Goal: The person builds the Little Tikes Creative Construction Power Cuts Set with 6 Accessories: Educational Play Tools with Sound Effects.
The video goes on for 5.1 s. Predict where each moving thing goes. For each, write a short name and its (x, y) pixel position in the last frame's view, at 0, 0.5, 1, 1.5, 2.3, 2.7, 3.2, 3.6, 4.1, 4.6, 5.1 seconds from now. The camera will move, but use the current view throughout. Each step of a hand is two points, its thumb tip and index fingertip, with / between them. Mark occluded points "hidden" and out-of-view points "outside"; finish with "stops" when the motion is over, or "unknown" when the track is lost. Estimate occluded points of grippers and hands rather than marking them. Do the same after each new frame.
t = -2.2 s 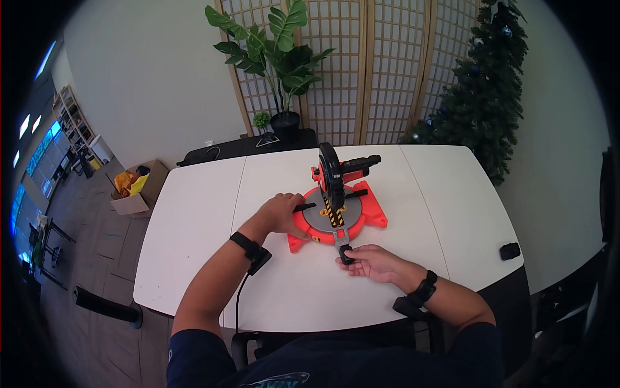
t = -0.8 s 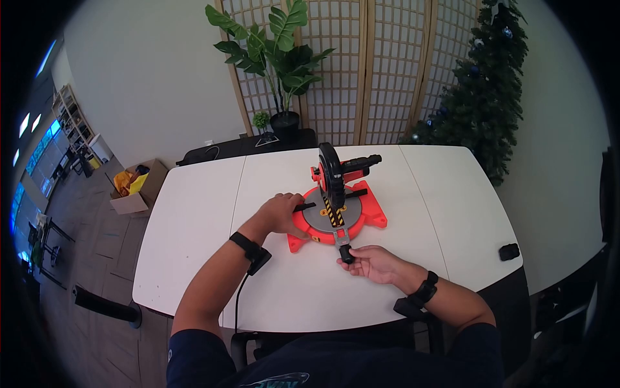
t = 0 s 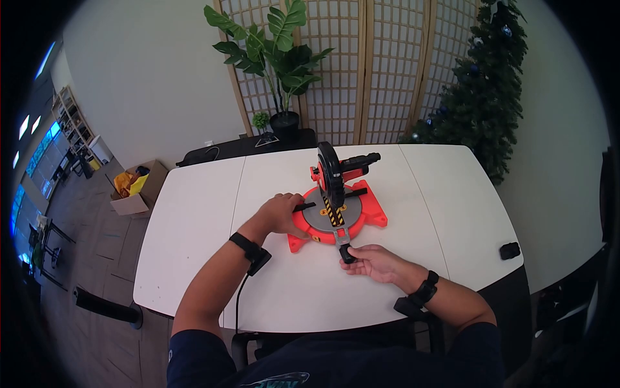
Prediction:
right hand: (350, 246)/(343, 253) (350, 243)/(343, 254) (347, 246)/(341, 256) (348, 248)/(343, 255) (349, 247)/(344, 254) (350, 247)/(344, 254) (349, 247)/(343, 254) (349, 248)/(343, 254) (349, 247)/(343, 253) (346, 248)/(343, 254) (342, 258)/(346, 258)

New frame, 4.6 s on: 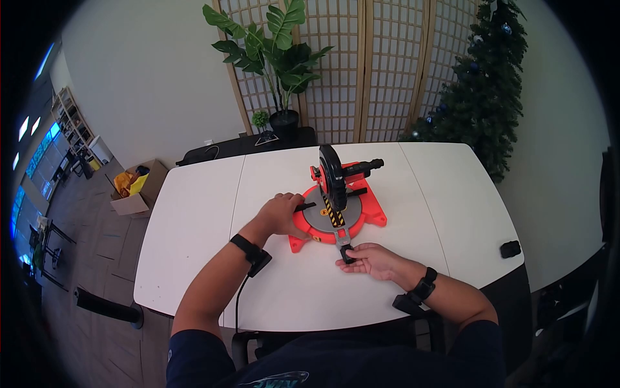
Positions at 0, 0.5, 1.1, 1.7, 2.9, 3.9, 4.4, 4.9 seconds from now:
small black screw knob: (348, 254) (348, 254) (347, 255) (347, 257) (345, 259) (342, 271) stops
left hand: (306, 236)/(300, 200) (307, 237)/(300, 200) (307, 238)/(300, 200) (308, 241)/(301, 200) (302, 238)/(293, 197) (299, 244)/(294, 198) (271, 230)/(266, 202) (217, 238)/(211, 230)
right hand: (346, 247)/(344, 253) (343, 257)/(346, 257) (345, 258)/(349, 259) (371, 225)/(372, 197) (374, 224)/(365, 190) (377, 235)/(364, 194) (398, 219)/(395, 202) (438, 212)/(441, 206)

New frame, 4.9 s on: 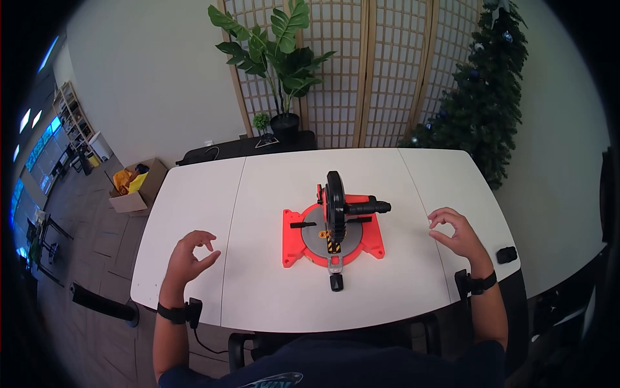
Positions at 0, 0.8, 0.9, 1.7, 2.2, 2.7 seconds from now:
black toy battery pack: (507, 255) (507, 255) (507, 255) (505, 258) (494, 221) (461, 199)
left hand: (217, 251)/(212, 244) (174, 273)/(168, 270) (171, 274)/(165, 271) (163, 283)/(151, 265) (158, 264)/(150, 248) (171, 229)/(162, 213)
right hand: (431, 232)/(435, 226) (493, 241)/(495, 232) (500, 245)/(501, 233) (506, 268)/(507, 246) (488, 236)/(495, 214) (461, 221)/(460, 180)

